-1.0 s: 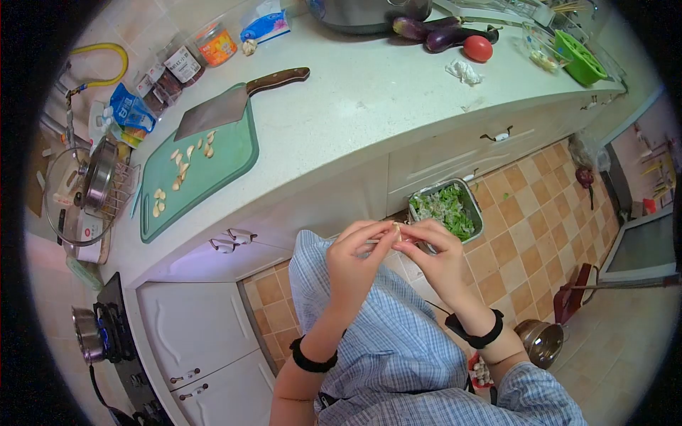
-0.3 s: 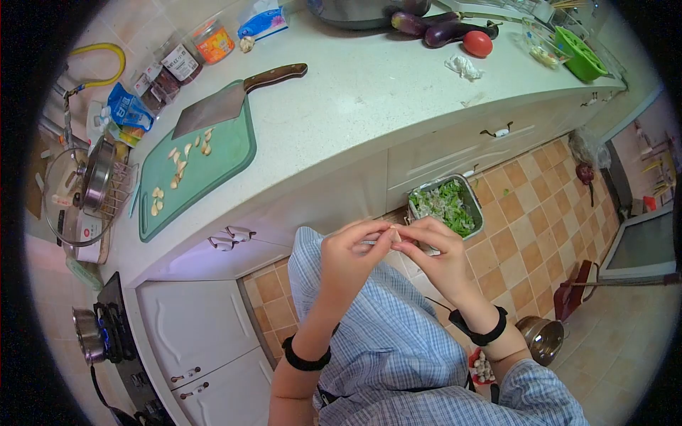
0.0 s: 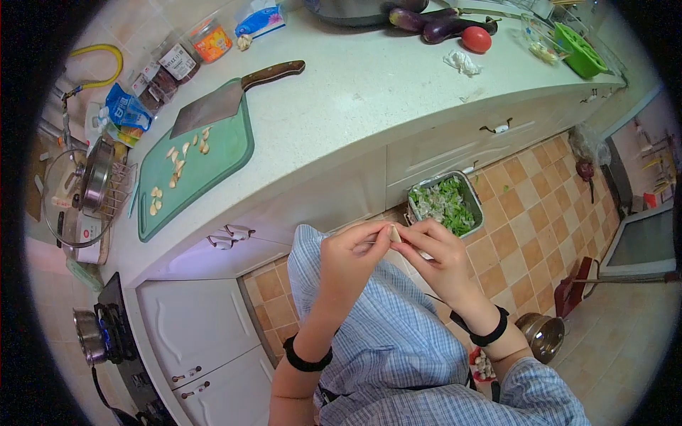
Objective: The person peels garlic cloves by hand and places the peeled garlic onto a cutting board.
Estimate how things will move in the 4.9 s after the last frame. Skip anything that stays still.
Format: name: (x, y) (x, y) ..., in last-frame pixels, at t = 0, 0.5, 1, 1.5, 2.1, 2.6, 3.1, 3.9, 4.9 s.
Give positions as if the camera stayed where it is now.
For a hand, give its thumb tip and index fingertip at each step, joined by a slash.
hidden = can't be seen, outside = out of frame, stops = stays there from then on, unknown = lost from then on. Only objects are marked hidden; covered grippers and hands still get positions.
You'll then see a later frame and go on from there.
garlic clove: (395, 234) (394, 232) (392, 233) (398, 229) (397, 227) (397, 229) (395, 225) (404, 219) (395, 223)
right hand: (400, 247)/(399, 229) (402, 246)/(399, 231) (400, 250)/(399, 231) (404, 240)/(404, 220) (403, 239)/(404, 219) (401, 239)/(402, 219) (402, 240)/(402, 222) (410, 232)/(407, 214) (408, 232)/(410, 214)

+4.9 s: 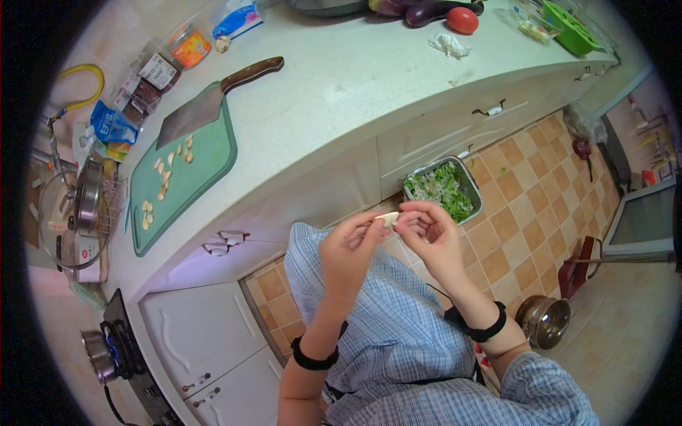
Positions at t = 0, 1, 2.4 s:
right hand: (401, 227)/(403, 208) (403, 230)/(400, 225) (397, 236)/(398, 226)

